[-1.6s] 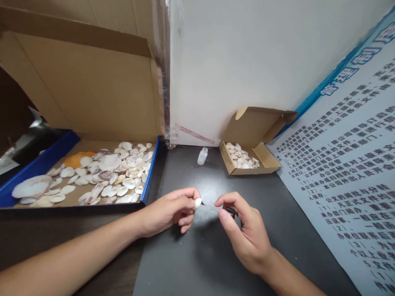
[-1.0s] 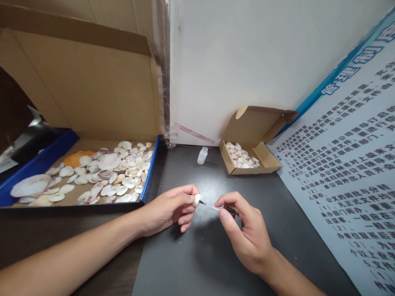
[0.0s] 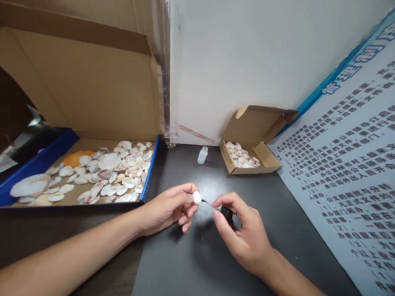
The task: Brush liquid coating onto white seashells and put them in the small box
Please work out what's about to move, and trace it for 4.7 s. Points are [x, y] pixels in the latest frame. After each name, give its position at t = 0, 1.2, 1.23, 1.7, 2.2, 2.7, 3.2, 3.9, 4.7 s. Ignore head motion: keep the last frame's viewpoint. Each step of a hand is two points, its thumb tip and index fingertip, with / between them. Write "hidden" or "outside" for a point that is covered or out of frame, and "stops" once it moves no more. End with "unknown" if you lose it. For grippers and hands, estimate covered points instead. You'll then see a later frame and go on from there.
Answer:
left hand: [199, 198]/[195, 200] [203, 202]/[195, 203] [203, 202]/[196, 203] [201, 202]/[194, 204] [200, 204]/[195, 204] [199, 204]/[195, 205] stops
right hand: [215, 213]/[213, 212] [221, 211]/[215, 211] [221, 211]/[214, 211] [221, 208]/[214, 210] stops

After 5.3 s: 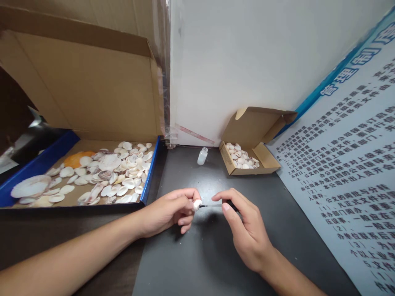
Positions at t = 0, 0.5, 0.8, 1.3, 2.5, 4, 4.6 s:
black cap with applicator brush: [218, 206] [218, 205] [219, 203] [215, 204] [218, 206] [223, 205] [218, 216]
left hand: [197, 208]/[194, 205] [196, 208]/[194, 205] [196, 208]/[194, 205] [196, 208]/[195, 204] [202, 209]/[195, 208] [206, 206]/[200, 209] [206, 205]/[200, 207]
right hand: [224, 205]/[213, 206] [226, 206]/[212, 205] [224, 204]/[213, 206] [222, 207]/[208, 206] [221, 202]/[214, 203] [224, 204]/[218, 212] [219, 216]/[215, 229]

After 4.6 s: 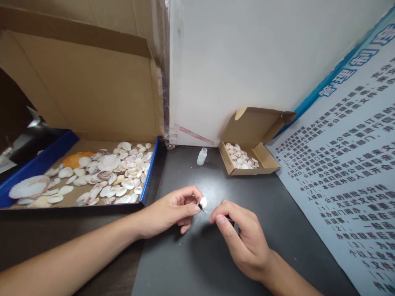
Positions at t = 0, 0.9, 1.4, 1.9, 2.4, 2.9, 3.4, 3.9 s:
small white seashell: [203, 202] [203, 202] [202, 204] [200, 205] [199, 200] [196, 200] [195, 199] [198, 200]
black cap with applicator brush: [217, 216] [219, 216] [220, 212] [220, 210] [215, 209] [214, 209] [215, 207] [216, 204]
left hand: [205, 206]/[199, 207] [205, 206]/[200, 208] [206, 206]/[199, 208] [206, 204]/[198, 207] [200, 200]/[196, 203] [199, 201]/[195, 202] [196, 201]/[194, 201] [201, 204]/[196, 202]
right hand: [218, 216]/[214, 229] [220, 215]/[217, 230] [220, 213]/[217, 226] [222, 210]/[217, 222] [217, 210]/[213, 222] [217, 212]/[214, 224] [222, 217]/[213, 218] [215, 213]/[208, 214]

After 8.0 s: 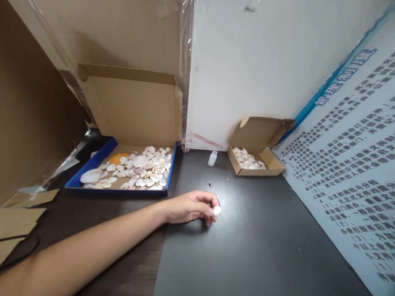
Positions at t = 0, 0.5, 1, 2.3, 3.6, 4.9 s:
small white seashell: [217, 211] [218, 215] [223, 215] [220, 196] [215, 185] [211, 182]
black cap with applicator brush: [211, 190] [216, 193] [218, 195] [223, 183] [223, 203] [228, 192]
left hand: [217, 216]/[216, 212] [218, 223]/[216, 218] [225, 221]/[221, 218] [225, 197]/[219, 200] [215, 188]/[214, 186] [213, 185]/[211, 183]

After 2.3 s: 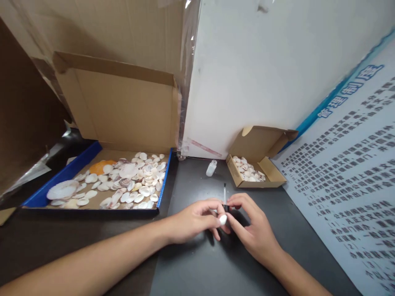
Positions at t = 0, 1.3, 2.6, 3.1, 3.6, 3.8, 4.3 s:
small white seashell: [223, 220] [215, 203] [211, 199] [212, 201] stops
black cap with applicator brush: [225, 201] [226, 228] [231, 212] [226, 214] [231, 207] [231, 210] [231, 213]
left hand: [229, 221]/[221, 223] [217, 208]/[214, 205] [214, 203]/[211, 200] [213, 205]/[212, 202] [213, 203]/[211, 201] stops
right hand: [228, 212]/[229, 212] [226, 244]/[230, 238] [233, 222]/[235, 223] [233, 223]/[232, 220] [235, 220]/[232, 216] stops

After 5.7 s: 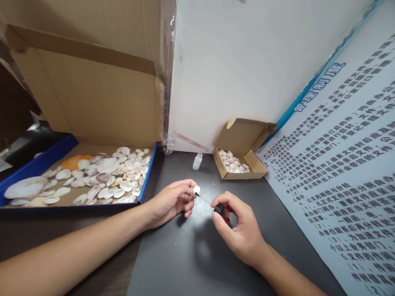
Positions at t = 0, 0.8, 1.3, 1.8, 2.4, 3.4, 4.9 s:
black cap with applicator brush: [210, 204] [213, 204] [217, 197] [219, 182] [219, 154] [223, 152] [219, 156]
small translucent bottle: [197, 162] [197, 162] [197, 162] [197, 162] [197, 162] [207, 168] [208, 169]
left hand: [198, 192]/[197, 193] [197, 194]/[195, 193] [195, 195]/[195, 194] [196, 195]/[194, 193] [194, 178]/[195, 179] [212, 170]/[207, 170] [214, 170]/[207, 172]
right hand: [216, 211]/[214, 209] [217, 210]/[215, 209] [219, 203]/[219, 207] [224, 180]/[217, 180] [221, 152]/[216, 156] [226, 147]/[223, 148] [218, 161]/[221, 158]

